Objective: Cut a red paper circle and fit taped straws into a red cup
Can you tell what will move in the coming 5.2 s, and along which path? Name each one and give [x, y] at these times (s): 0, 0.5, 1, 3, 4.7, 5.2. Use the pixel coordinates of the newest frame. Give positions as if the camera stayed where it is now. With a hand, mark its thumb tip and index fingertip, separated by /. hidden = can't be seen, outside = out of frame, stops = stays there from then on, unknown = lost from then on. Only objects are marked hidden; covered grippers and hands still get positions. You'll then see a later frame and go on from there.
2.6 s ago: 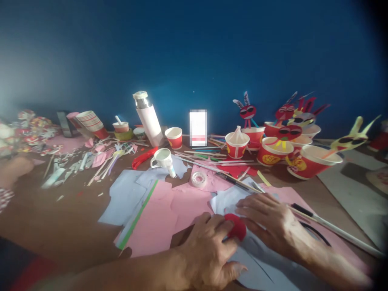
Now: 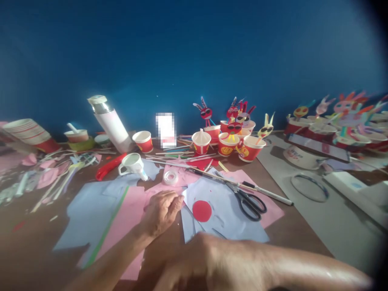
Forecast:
white wrapped straws: [199, 158] [199, 158] [199, 158] hidden [188, 168] [197, 160]
left hand: [180, 197]/[174, 212] [171, 189]/[167, 202] [157, 177]/[148, 192] [164, 185]/[160, 201] [167, 187]/[159, 203] [169, 181]/[171, 188]

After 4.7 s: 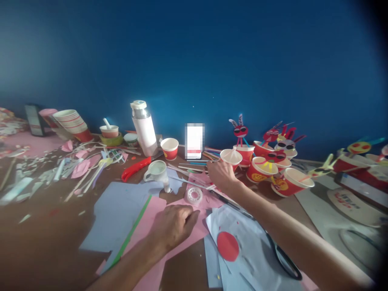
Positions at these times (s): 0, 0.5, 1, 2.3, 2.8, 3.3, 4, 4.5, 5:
small yellow paper piece: hidden [206, 211] [206, 219] [214, 234] [215, 232] [213, 231] [208, 219] [169, 199] [170, 170]
white wrapped straws: [212, 186] [223, 180] stops
left hand: [196, 211]/[185, 227] [202, 207]/[201, 214] [205, 218]/[201, 224] [215, 231]/[212, 243] [215, 231]/[212, 245] [215, 231]/[214, 238] [209, 219]/[209, 224] [169, 202]/[170, 197] [165, 170]/[169, 167]
right hand: [207, 172]/[209, 169] [210, 212]/[211, 219] [208, 220]/[213, 231] [219, 238]/[219, 241] [220, 237]/[221, 245] [219, 237]/[221, 244] [248, 221]/[244, 220] [256, 218]/[252, 215] [261, 223]/[257, 221]

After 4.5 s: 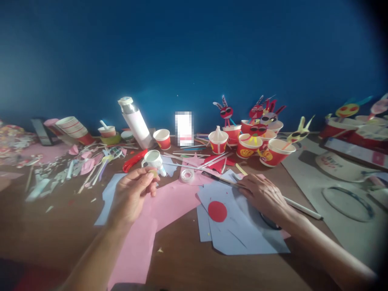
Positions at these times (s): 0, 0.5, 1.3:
small yellow paper piece: [154, 172] [144, 144] [94, 143]
left hand: [153, 174]/[155, 172] [139, 144]/[143, 142] [98, 143]/[92, 144]
right hand: [241, 187]/[238, 185] [245, 190]/[243, 190] [154, 261]/[153, 229]

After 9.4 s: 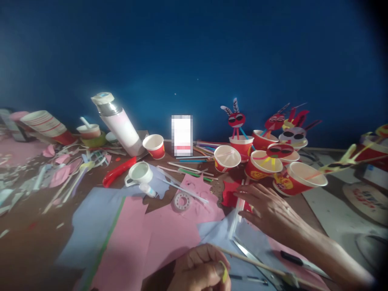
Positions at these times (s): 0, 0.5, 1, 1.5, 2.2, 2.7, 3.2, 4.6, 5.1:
small yellow paper piece: [224, 273] [225, 277] [224, 276] [225, 269] [221, 255] [224, 263] [220, 261] [207, 229] [206, 237]
white wrapped straws: [239, 209] [228, 211] [228, 192] stops
left hand: [224, 264]/[225, 268] [225, 270]/[225, 270] [221, 269]/[225, 271] [224, 260]/[224, 267] [220, 250]/[221, 255] [223, 255]/[224, 261] [222, 265]/[222, 260] [210, 233]/[204, 224] [209, 239]/[205, 232]
right hand: [244, 206]/[234, 195] [240, 200]/[233, 196] [242, 193]/[237, 188] [255, 199]/[250, 201] [257, 206]/[250, 204] unknown

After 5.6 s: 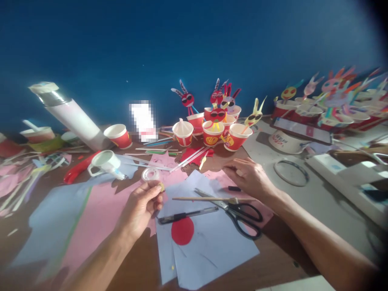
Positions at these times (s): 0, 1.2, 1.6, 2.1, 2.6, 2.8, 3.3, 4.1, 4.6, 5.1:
small yellow paper piece: [162, 187] [164, 188] [165, 191] [143, 179] [104, 235] [105, 247] [115, 255] hidden hidden hidden
black and clear pen: [188, 215] [188, 215] [188, 215] [188, 215] [178, 221] [178, 204] [182, 205] [186, 193] stops
light blue paper sheet: [209, 236] [209, 236] [209, 236] [209, 236] [209, 236] [209, 236] [209, 236] [207, 241] [196, 237] [199, 239]
thin wooden stick: [203, 199] [193, 194] [195, 187] [190, 186] [185, 191] stops
left hand: [162, 187]/[160, 187] [162, 189]/[164, 188] [164, 191]/[166, 191] [142, 180]/[142, 179] [105, 229]/[103, 230] [107, 244]/[103, 244] [115, 252]/[116, 252] [138, 240]/[134, 249] [153, 246]/[155, 246] [180, 264]/[184, 248]
right hand: [228, 169]/[224, 172] [220, 194]/[221, 198] [219, 188]/[221, 191] [212, 194]/[212, 196] [200, 213]/[199, 214] [201, 202]/[199, 200] [205, 217]/[205, 211] [215, 234]/[210, 238] [191, 232]/[189, 229] [228, 214]/[225, 205]

